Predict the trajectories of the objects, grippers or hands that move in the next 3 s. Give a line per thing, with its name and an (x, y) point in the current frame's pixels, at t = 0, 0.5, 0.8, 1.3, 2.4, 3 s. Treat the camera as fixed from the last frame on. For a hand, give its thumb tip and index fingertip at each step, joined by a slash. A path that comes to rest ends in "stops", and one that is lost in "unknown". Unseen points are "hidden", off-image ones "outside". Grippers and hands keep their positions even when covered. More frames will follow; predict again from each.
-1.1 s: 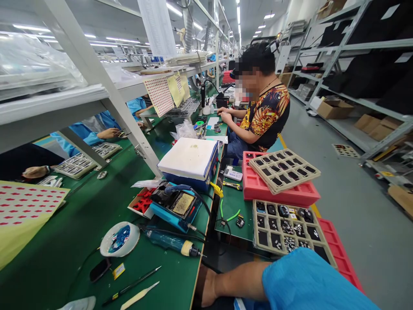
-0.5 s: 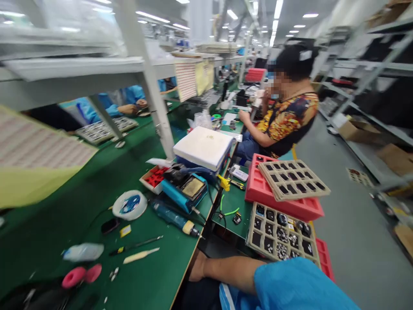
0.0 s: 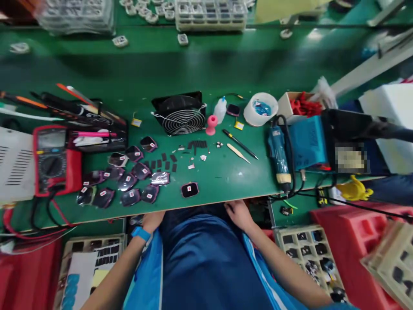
left hand: (175, 202)/(171, 195) (184, 214)/(189, 217) (191, 192)/(196, 184) (195, 192)/(198, 183) (196, 192)/(200, 185) (197, 193)/(201, 186)
right hand: (224, 204)/(222, 206) (230, 173)/(242, 189) (230, 168)/(235, 180) stops

